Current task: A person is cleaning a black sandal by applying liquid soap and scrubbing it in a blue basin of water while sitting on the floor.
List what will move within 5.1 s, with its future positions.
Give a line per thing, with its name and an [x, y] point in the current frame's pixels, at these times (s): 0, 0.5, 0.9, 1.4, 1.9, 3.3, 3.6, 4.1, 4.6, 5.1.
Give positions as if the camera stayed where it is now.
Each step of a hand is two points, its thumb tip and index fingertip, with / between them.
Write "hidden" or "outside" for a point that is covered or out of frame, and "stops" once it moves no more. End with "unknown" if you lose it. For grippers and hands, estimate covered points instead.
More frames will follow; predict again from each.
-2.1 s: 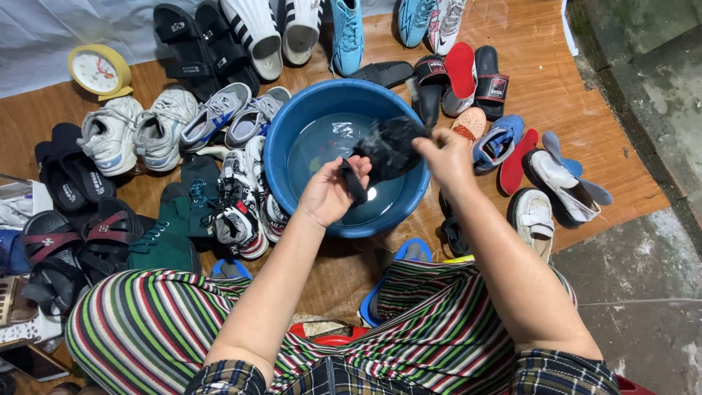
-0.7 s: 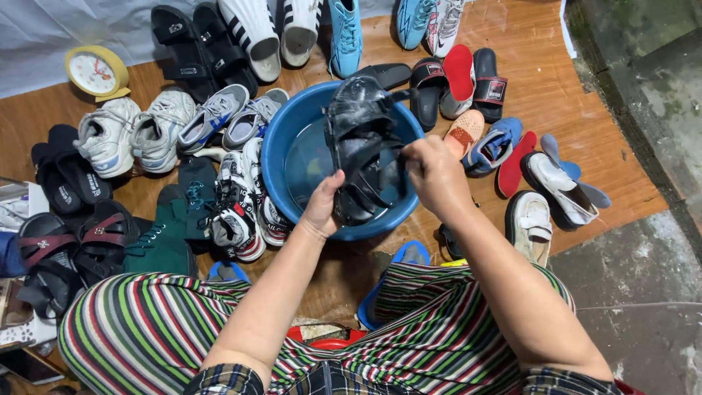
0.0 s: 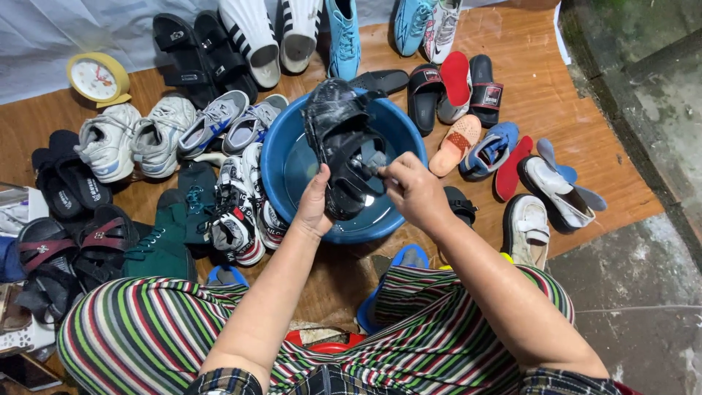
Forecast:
black strapped sandal: [341, 147] [345, 149] [341, 148] [335, 146] [336, 148] [334, 151] [332, 151] [332, 153] [317, 147] [315, 147]
dark toothbrush: [370, 168] [375, 165] [368, 184] [375, 173] [366, 182] [371, 177] [374, 150] [365, 167] [358, 188] [361, 190]
left hand: [328, 163]/[343, 158] [332, 163]/[344, 159] [324, 162]/[341, 157] [310, 155]/[342, 148] [307, 157]/[342, 154] [306, 153]/[341, 149] [303, 147]/[337, 147] [312, 152]/[341, 153] [293, 146]/[319, 146] [289, 146]/[320, 144]
right hand: [387, 180]/[381, 174] [389, 178]/[384, 175] [384, 195]/[377, 191] [393, 184]/[395, 186] [385, 191]/[382, 192] [388, 190]/[390, 192] [403, 170]/[395, 161] [386, 180]/[382, 182] [376, 196]/[374, 197] [376, 200]/[376, 198]

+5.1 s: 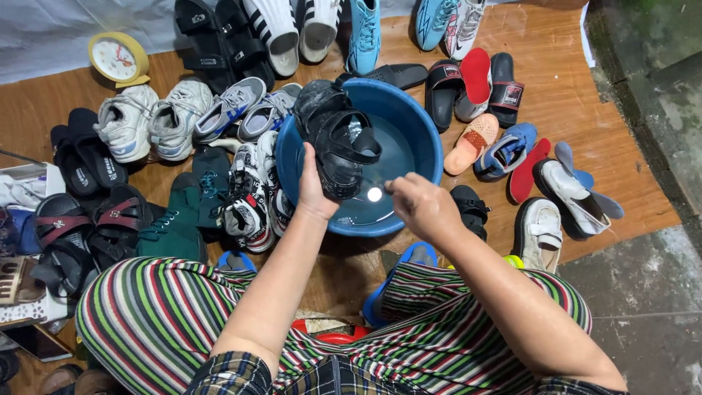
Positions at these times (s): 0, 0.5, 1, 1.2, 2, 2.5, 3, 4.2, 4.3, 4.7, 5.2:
black strapped sandal: [332, 138] [345, 143] [329, 144] [344, 144] [355, 142] [365, 143] [380, 147] [382, 149] [380, 147] [362, 135] [353, 128]
dark toothbrush: [377, 184] [378, 172] [364, 186] [365, 167] [382, 152] [381, 150] [399, 146] [405, 135] [426, 128] [403, 140] [385, 164]
left hand: [307, 136]/[337, 136] [319, 145]/[344, 147] [304, 141]/[326, 150] [319, 138]/[338, 159] [329, 148]/[338, 154] [348, 147]/[347, 151] [385, 188]/[372, 157] [379, 183]/[371, 160] [377, 180]/[369, 160] [365, 170]/[354, 154] [361, 169]/[347, 150]
right hand: [392, 194]/[392, 193] [395, 183]/[394, 184] [392, 199]/[387, 197] [392, 183]/[386, 183] [410, 172]/[401, 165] [410, 168]/[401, 163] [413, 163]/[406, 155] [423, 166]/[420, 148] [438, 154]/[437, 139] [426, 166]/[420, 152] [401, 189]/[394, 172]

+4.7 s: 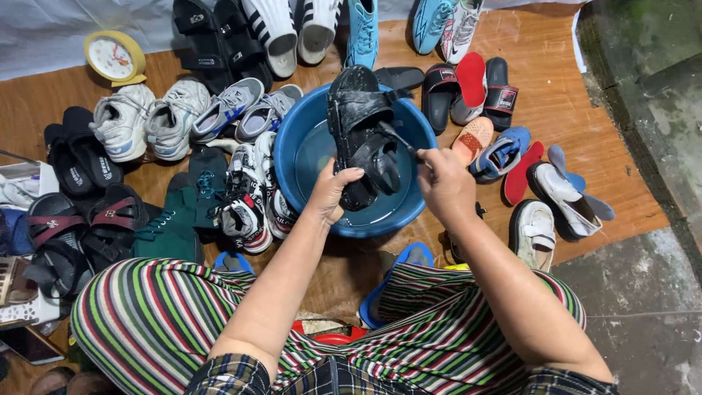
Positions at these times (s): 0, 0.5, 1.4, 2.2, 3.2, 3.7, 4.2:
black strapped sandal: [361, 136] [352, 129] [331, 137] [341, 149] [348, 153] [367, 148] [371, 149]
dark toothbrush: [401, 142] [383, 164] [372, 164] [381, 160] [396, 167] [385, 176] [402, 148]
left hand: [364, 170]/[353, 155] [359, 170]/[346, 150] [344, 157]/[331, 144] [338, 155]/[343, 151] [340, 159]/[341, 161] [350, 167]/[357, 166] [349, 171]/[359, 168]
right hand: [424, 167]/[419, 153] [399, 190]/[393, 173] [394, 187]/[391, 177] [401, 177]/[398, 168] [422, 180]/[412, 167] [403, 187]/[396, 172] [426, 165]/[421, 150]

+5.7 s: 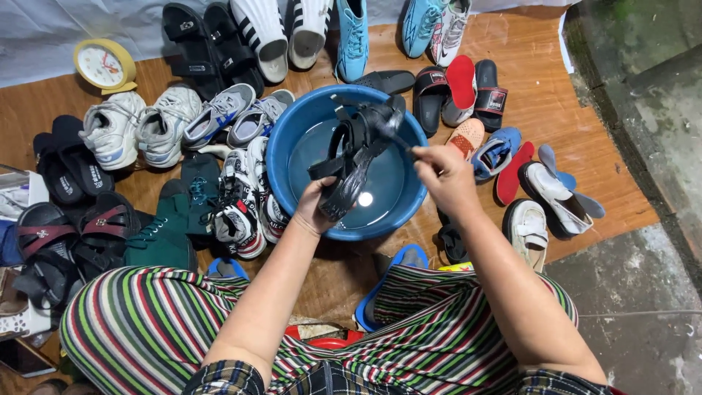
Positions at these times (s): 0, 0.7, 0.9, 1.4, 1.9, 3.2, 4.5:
black strapped sandal: [360, 154] [346, 145] [344, 144] [352, 147] [354, 147] [351, 144] [367, 146]
dark toothbrush: [401, 142] [363, 191] [371, 164] [389, 147] [391, 169] [386, 184] [401, 173]
left hand: [336, 175]/[347, 176] [327, 167]/[336, 165] [330, 172]/[335, 173] [333, 169]/[341, 168] [332, 174]/[337, 146] [337, 166]/[328, 146] [348, 183]/[344, 145]
right hand: [417, 163]/[414, 149] [381, 197]/[375, 187] [393, 178]/[388, 167] [406, 167]/[401, 154] [402, 175]/[395, 162] [400, 191]/[394, 182] [405, 179]/[398, 167]

